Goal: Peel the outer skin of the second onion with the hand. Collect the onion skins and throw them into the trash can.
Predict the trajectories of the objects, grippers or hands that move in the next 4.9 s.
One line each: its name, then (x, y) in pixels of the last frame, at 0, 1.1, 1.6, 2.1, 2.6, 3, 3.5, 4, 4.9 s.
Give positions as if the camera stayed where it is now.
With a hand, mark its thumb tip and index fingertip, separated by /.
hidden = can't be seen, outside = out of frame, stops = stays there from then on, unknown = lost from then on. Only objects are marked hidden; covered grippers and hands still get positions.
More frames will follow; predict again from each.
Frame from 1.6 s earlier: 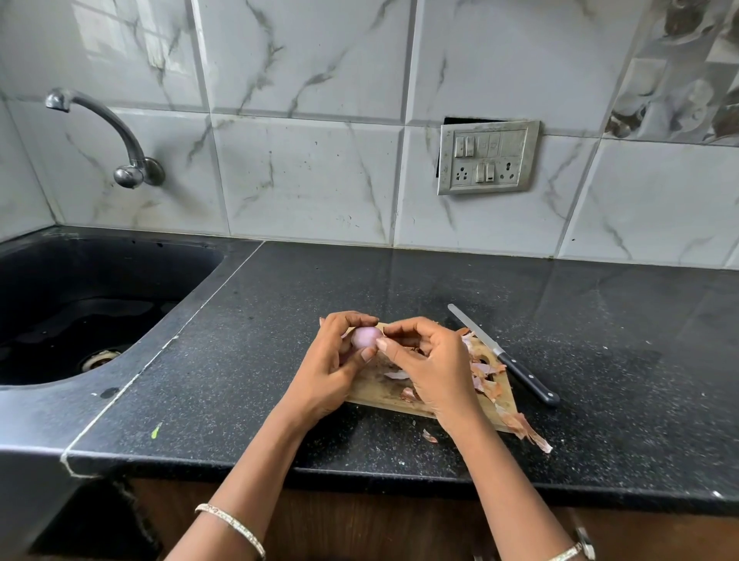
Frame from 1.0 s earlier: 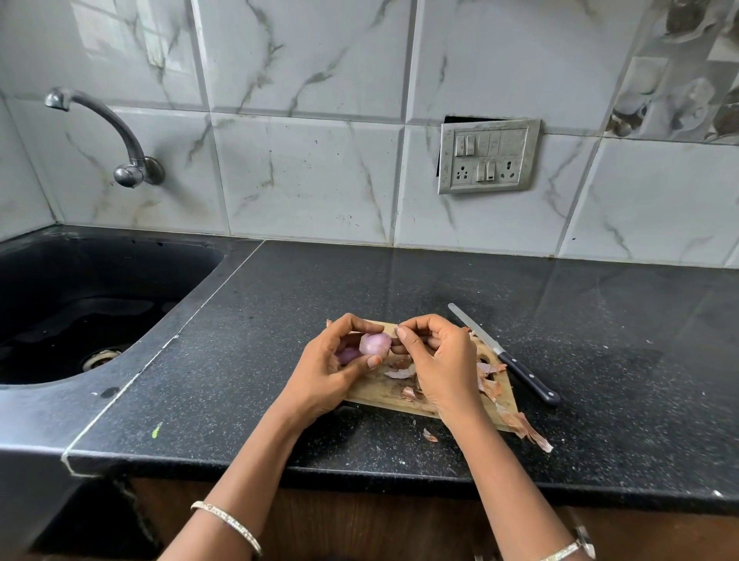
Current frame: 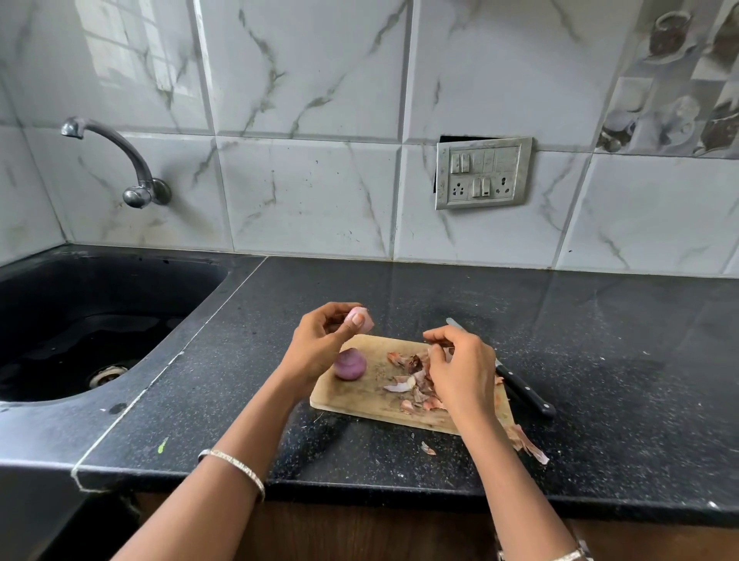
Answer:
small pale pink onion: (359, 320) (358, 341) stops
bunch of onion skins: (417, 382) (417, 382) (499, 419) (541, 444) (495, 462) (450, 433) (445, 396) (447, 376) (557, 372)
left hand: (362, 313)/(361, 309) (353, 333)/(347, 321) (447, 410)/(400, 349) (432, 420)/(393, 363) (420, 435)/(392, 377) (431, 417)/(391, 372) (426, 392)/(398, 359) (427, 383)/(412, 354) (523, 389)/(514, 363)
right hand: (439, 345)/(428, 333) (470, 333)/(463, 322) (455, 349)/(442, 351) (505, 460)/(517, 417) (491, 400)/(485, 394) (469, 426)/(499, 387) (460, 411)/(474, 377) (447, 383)/(449, 355) (523, 387)/(525, 377)

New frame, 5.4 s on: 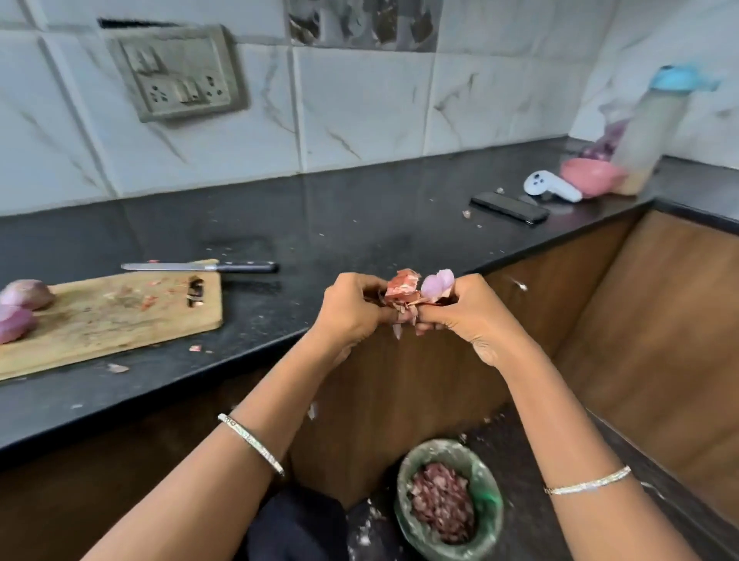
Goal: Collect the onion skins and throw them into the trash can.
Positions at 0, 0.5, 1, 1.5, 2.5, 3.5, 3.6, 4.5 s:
black-handled knife: (206, 267) (206, 267) (206, 267) (206, 267) (206, 267) (271, 264) (244, 254) (230, 260)
bunch of onion skins: (413, 294) (484, 405) (461, 465) (450, 475) hidden hidden hidden hidden
left hand: (409, 319)/(404, 299) (479, 428)/(472, 405) (458, 468)/(459, 449) (434, 437)/(444, 433) (222, 340)/(225, 325) (146, 341)/(94, 309) (142, 341)/(79, 303) outside
right hand: (412, 312)/(415, 308) (478, 426)/(484, 423) (458, 479)/(470, 474) (469, 446)/(468, 435) (283, 306)/(277, 302) (267, 267)/(279, 256) (215, 251)/(227, 230) (103, 307)/(147, 269)

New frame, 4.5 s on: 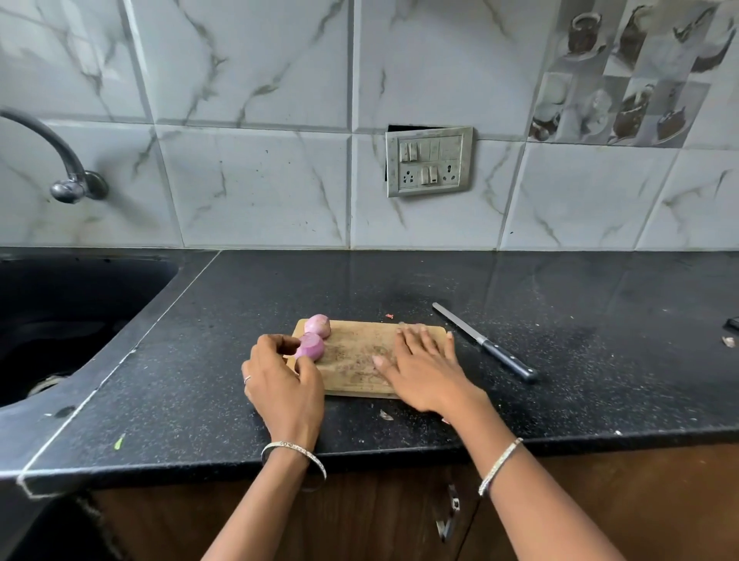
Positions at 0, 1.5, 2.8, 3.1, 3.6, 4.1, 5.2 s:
wooden cutting board: (364, 359) (364, 359) (366, 354) (341, 351) (302, 365) (297, 359) (297, 359)
black-handled knife: (484, 341) (484, 341) (484, 341) (484, 341) (484, 341) (484, 341) (480, 324)
small bits of onion debris: (414, 360) (414, 360) (414, 360) (414, 360) (414, 360) (433, 363) (441, 365)
left hand: (297, 354)/(294, 345) (302, 357)/(291, 352) (300, 346)/(278, 349) (268, 350)/(247, 347) (222, 355)/(196, 358) (345, 380)/(348, 365) (368, 374)/(364, 365)
right hand: (375, 354)/(398, 325) (404, 347)/(428, 321) (446, 354)/(454, 382) (428, 354)/(428, 370) (398, 358)/(393, 366) (399, 324)/(381, 315) (480, 320)/(484, 316)

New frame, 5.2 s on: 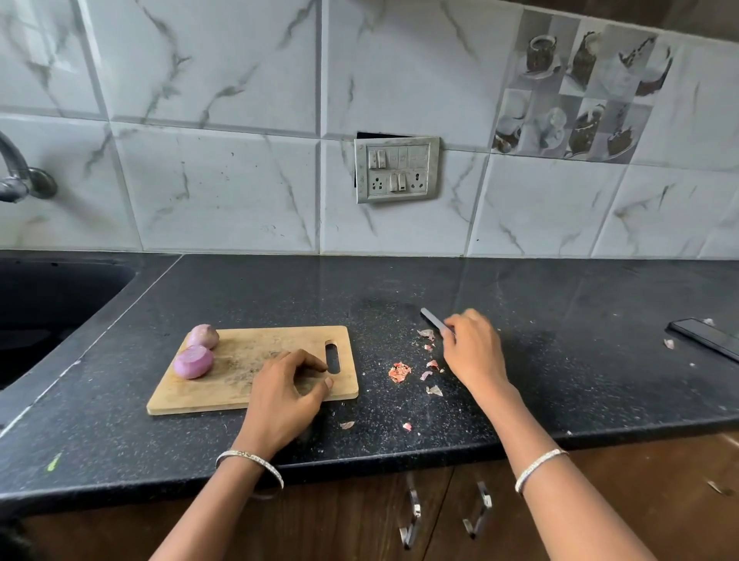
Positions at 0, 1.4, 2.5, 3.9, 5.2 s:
black-handled knife: (443, 330) (463, 347) stops
small bits of onion debris: (403, 371) hidden (390, 447) outside hidden
left hand: (331, 382)/(326, 373) (396, 487)/(441, 496) (398, 480)/(439, 487) (527, 537)/(569, 551) outside
right hand: (444, 326)/(448, 321) (368, 389)/(364, 393) (382, 395)/(371, 384) (584, 546)/(577, 521) outside

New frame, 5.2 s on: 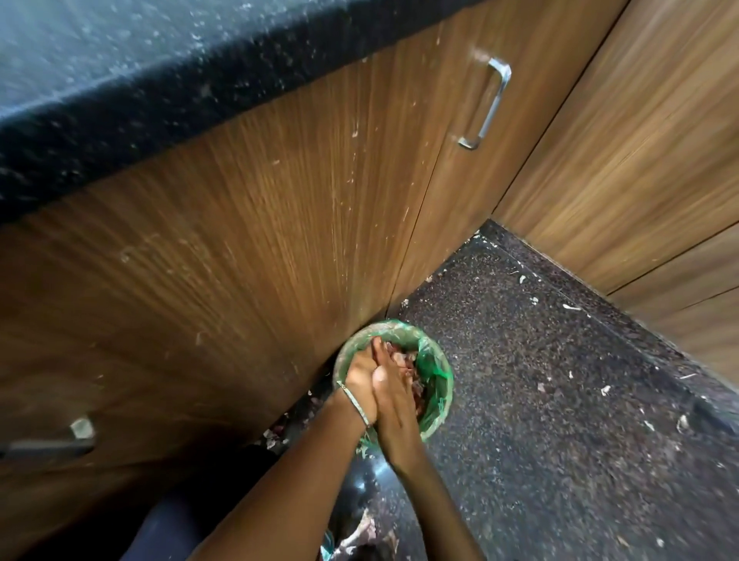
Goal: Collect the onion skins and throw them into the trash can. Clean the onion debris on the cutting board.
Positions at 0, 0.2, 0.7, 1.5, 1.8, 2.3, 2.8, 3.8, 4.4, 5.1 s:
left hand: (380, 359)/(392, 359) (378, 336)/(400, 353) (371, 344)/(393, 355) unknown
right hand: (381, 364)/(379, 340) (415, 347)/(404, 359) (411, 350)/(406, 357) unknown

